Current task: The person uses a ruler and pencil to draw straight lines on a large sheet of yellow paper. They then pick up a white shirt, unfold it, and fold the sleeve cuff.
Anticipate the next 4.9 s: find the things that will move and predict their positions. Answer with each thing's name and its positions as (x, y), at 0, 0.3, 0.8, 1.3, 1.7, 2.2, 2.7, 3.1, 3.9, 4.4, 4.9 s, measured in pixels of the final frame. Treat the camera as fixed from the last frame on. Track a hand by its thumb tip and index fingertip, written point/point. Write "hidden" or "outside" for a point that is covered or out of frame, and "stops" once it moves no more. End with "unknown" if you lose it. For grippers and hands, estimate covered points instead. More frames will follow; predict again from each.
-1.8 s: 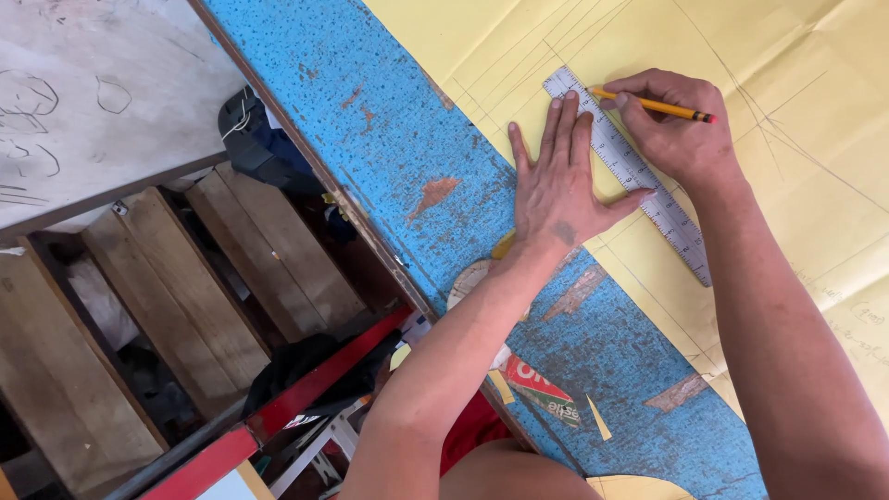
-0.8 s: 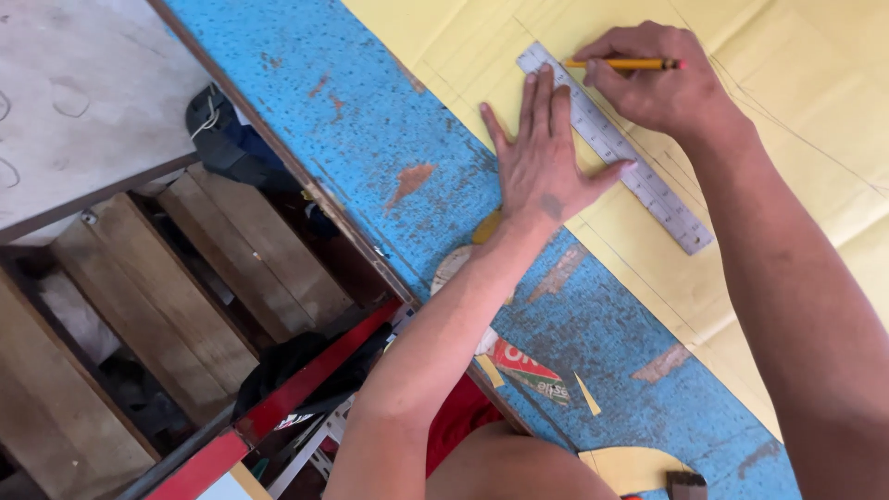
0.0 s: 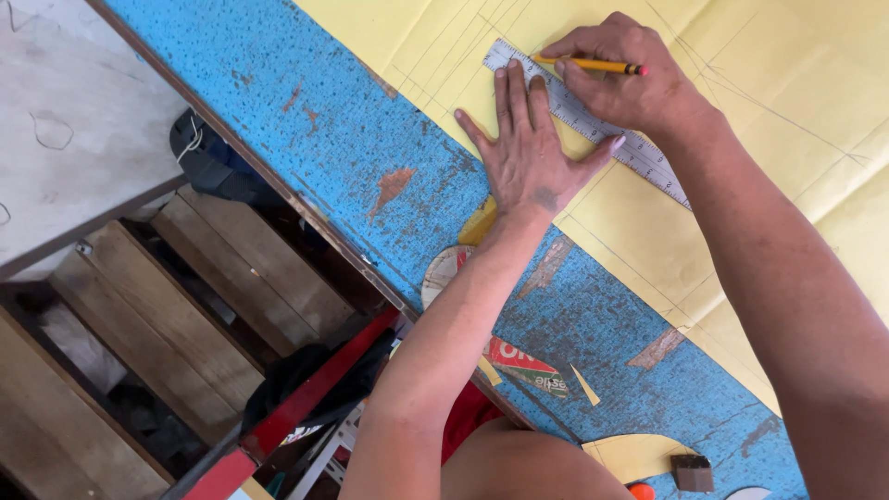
short straight metal ruler: (594, 125) (609, 134) (588, 120) (571, 118) (562, 120) (564, 154) (584, 155) (582, 153) (584, 154) (510, 235) (510, 235)
yellow pencil: (590, 64) (759, 171) (459, 330) (513, 376) (592, 372) (626, 379) (627, 381) (626, 377) (625, 378) (623, 377) (635, 385)
C-shaped cardboard curve template with red print: (446, 275) (446, 275) (474, 281) (538, 340) (620, 350) (646, 360) (648, 361) stops
left hand: (621, 139)/(533, 78) (621, 143)/(536, 80) (599, 135)/(563, 25) (553, 127)/(614, 45) (570, 136)/(559, 78) (573, 140)/(570, 130) (594, 134)/(588, 137) (593, 134)/(587, 135) (594, 135)/(588, 137) (515, 226)/(514, 219) (519, 224)/(518, 217)
right hand: (566, 63)/(545, 60) (724, 175)/(740, 191) (438, 335)/(432, 299) (499, 360)/(503, 330) (575, 351)/(594, 329) (615, 359)/(633, 337) (618, 359)/(629, 339) (616, 357)/(628, 340) (616, 359)/(628, 339) (614, 357)/(626, 338) (630, 362)/(634, 331)

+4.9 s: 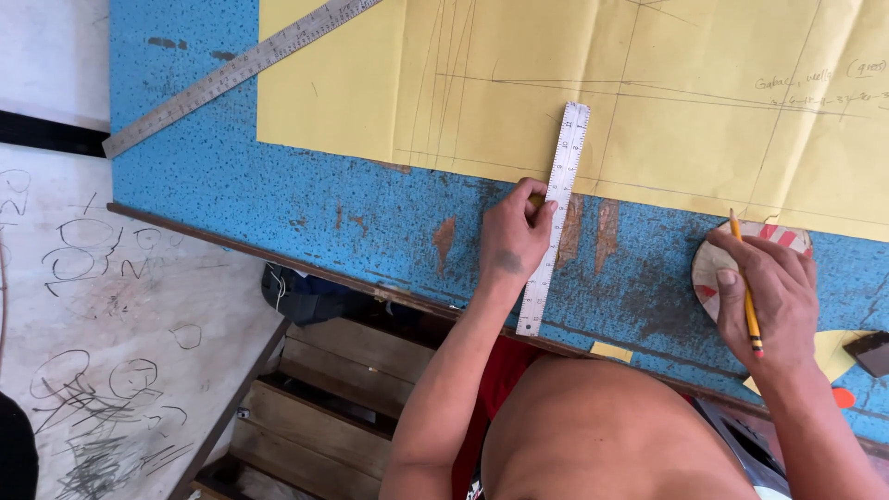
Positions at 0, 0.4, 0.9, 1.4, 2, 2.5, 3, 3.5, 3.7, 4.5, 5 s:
short straight metal ruler: (553, 218) (553, 224) (553, 224) (554, 223) (555, 223) (566, 151) (578, 118) (577, 120) (565, 166) (559, 213) (558, 213)
yellow pencil: (746, 285) (689, 254) (676, 144) (658, 115) (654, 116) (701, 122) (693, 125) (694, 124) (694, 126) (672, 112) (656, 112)
left hand: (554, 205)/(551, 200) (554, 212)/(550, 204) (557, 210)/(550, 202) (559, 214)/(553, 205) (557, 210)/(551, 202) (564, 131)/(564, 123) (574, 103)/(576, 95) (572, 105)/(574, 96) (567, 150)/(570, 136) (558, 202)/(558, 188) (558, 202)/(559, 189)
right hand: (726, 266)/(714, 237) (666, 232)/(671, 193) (627, 139)/(622, 132) (617, 116)/(604, 106) (612, 114)/(604, 108) (655, 111)/(646, 108) (655, 111)/(641, 105) (655, 109)/(641, 102) (654, 110)/(642, 103) (627, 107)/(613, 98) (615, 109)/(604, 100)

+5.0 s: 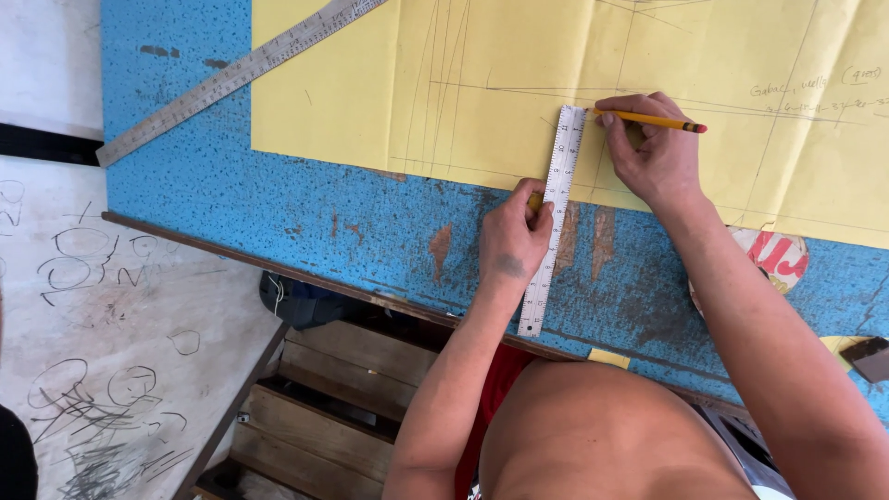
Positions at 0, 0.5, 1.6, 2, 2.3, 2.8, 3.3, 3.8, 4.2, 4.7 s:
short straight metal ruler: (551, 221) (551, 199) (559, 196) (558, 197) (559, 198) (559, 197) (547, 193) stops
yellow pencil: (647, 119) (669, 156) (591, 163) (618, 193) (625, 201) (626, 203) (670, 190) (604, 131) (603, 111) (599, 136)
left hand: (551, 209)/(552, 197) (545, 185)/(543, 168) (566, 197)/(574, 93) (568, 197)/(573, 93) (568, 195)/(573, 92) (567, 194)/(572, 93) (554, 187)/(564, 87) (584, 181)/(578, 92) stops
right hand: (607, 117)/(596, 108) (637, 139)/(626, 125) (583, 143)/(582, 114) (604, 170)/(598, 153) (616, 175)/(622, 158) (616, 179)/(624, 158) (659, 179)/(650, 162) (615, 138)/(606, 134) (615, 120)/(602, 110) (608, 140)/(598, 136)

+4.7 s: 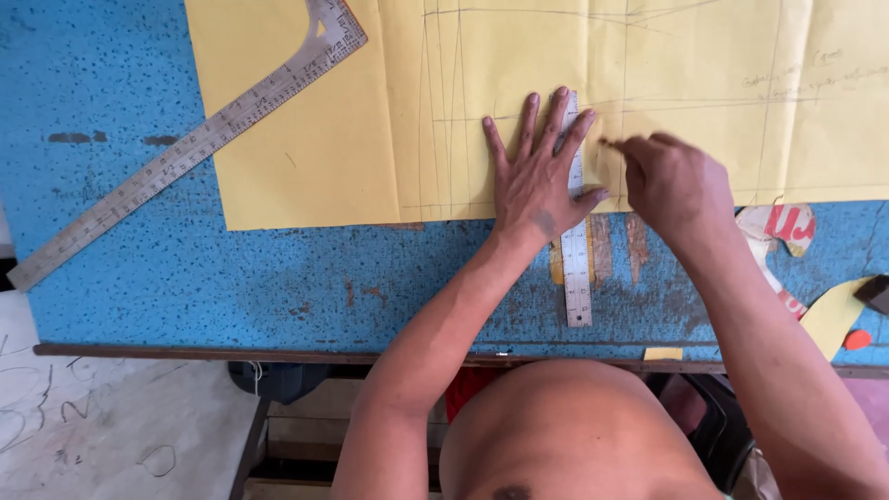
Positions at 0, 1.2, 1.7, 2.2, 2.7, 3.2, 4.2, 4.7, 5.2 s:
short straight metal ruler: (572, 208) (599, 208) (595, 207) (594, 207) (593, 207) (594, 207) (442, 218) (472, 236) (474, 245)
yellow pencil: (620, 147) (672, 189) (642, 179) (663, 174) (651, 177) (652, 187) (674, 189) (669, 187) (664, 179)
left hand: (608, 194)/(590, 106) (608, 189)/(602, 113) (601, 192)/(601, 114) (599, 191)/(594, 112) (598, 189)/(594, 113) (598, 190)/(594, 114) (475, 212)/(425, 188) (473, 237)/(463, 223) (478, 243)/(470, 232)
right hand: (632, 150)/(616, 147) (664, 184)/(653, 154) (635, 179)/(633, 144) (654, 167)/(640, 145) (643, 174)/(633, 143) (647, 181)/(634, 156) (672, 187)/(676, 150) (666, 189)/(660, 153) (644, 183)/(637, 156)

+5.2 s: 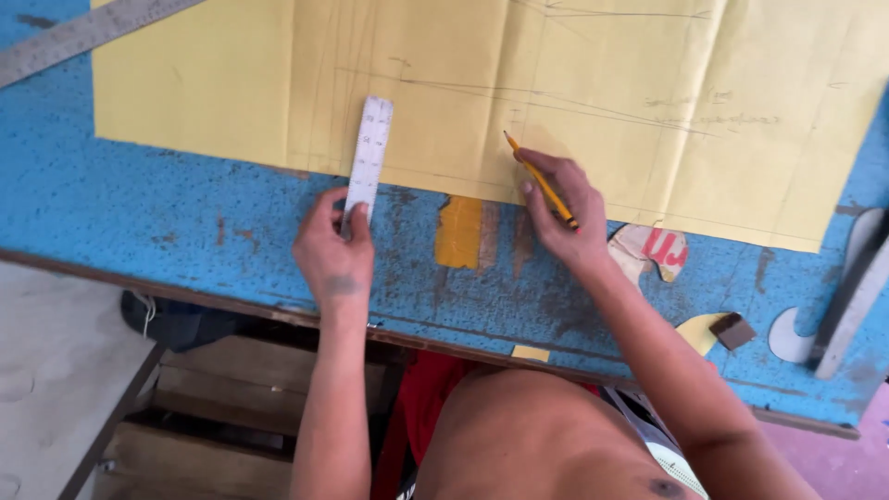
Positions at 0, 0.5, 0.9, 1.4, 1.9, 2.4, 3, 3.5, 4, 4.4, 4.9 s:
short straight metal ruler: (358, 211) (356, 213) (370, 215) (475, 228) (474, 229) (346, 212) (345, 210) (346, 210) (351, 207) (396, 225) (570, 195)
yellow pencil: (540, 181) (453, 118) (591, 15) (629, 72) (618, 77) (489, 109) (436, 96) (425, 98) (427, 118) (657, 231) (655, 331)
C-shaped cardboard curve template with red print: (645, 257) (645, 257) (645, 257) (645, 257) (645, 257) (645, 257) (645, 257) (645, 257) (645, 257) (630, 280) (627, 271)
left hand: (364, 210)/(356, 196) (354, 207)/(346, 192) (372, 213)/(365, 197) (477, 226)/(473, 210) (479, 225)/(469, 208) (347, 206)/(338, 188) (346, 207)/(338, 189) (348, 206)/(336, 187) (350, 202)/(341, 188) (398, 223)/(397, 202) (579, 188)/(585, 178)
right hand: (523, 181)/(519, 152) (431, 114)/(420, 100) outside (605, 55)/(598, 43) (594, 61)/(589, 48) (448, 111)/(445, 104) (405, 101)/(398, 94) (397, 102)/(390, 100) (401, 112)/(404, 121) (631, 230)/(631, 199) (625, 328)/(623, 305)

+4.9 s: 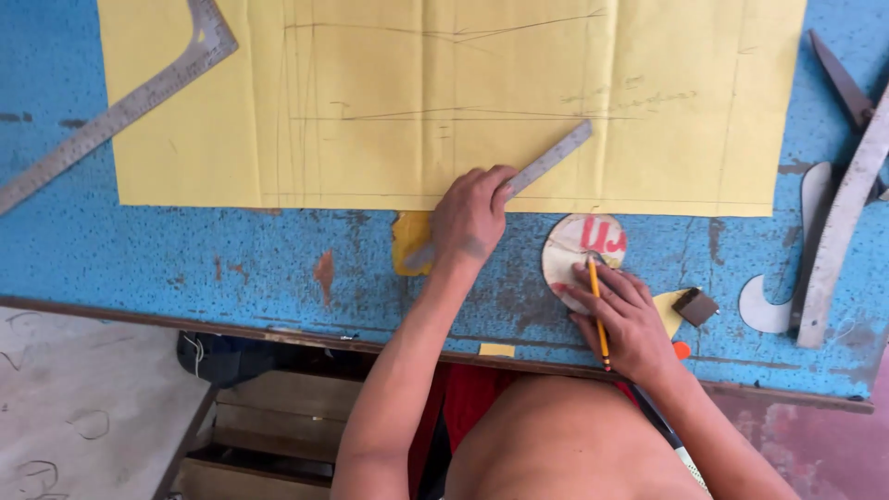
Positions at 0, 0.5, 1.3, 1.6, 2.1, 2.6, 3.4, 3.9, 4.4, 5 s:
short straight metal ruler: (503, 193) (612, 138) (627, 134) (628, 138) (628, 140) (626, 138) (503, 228) (502, 227) (510, 240) (518, 243)
yellow pencil: (599, 311) (601, 332) (575, 231) (555, 217) (550, 213) (546, 209) (552, 193) (564, 172) (620, 260) (626, 152)
C-shaped cardboard curve template with red print: (582, 258) (551, 302) stops
left hand: (508, 186)/(516, 175) (623, 134)/(635, 129) (634, 134)/(635, 124) (638, 140)/(641, 125) (635, 145)/(637, 123) (637, 139)/(639, 125) (505, 222)/(499, 213) (505, 219)/(499, 210) (510, 230)/(506, 220) (516, 234)/(510, 218)
right hand: (572, 312)/(564, 289) (573, 340)/(562, 316) (565, 223)/(573, 196) (542, 201)/(543, 172) (539, 193)/(539, 169) (537, 195)/(537, 166) (541, 183)/(535, 166) (553, 165)/(542, 146) (589, 250)/(569, 237) (585, 158)/(576, 151)

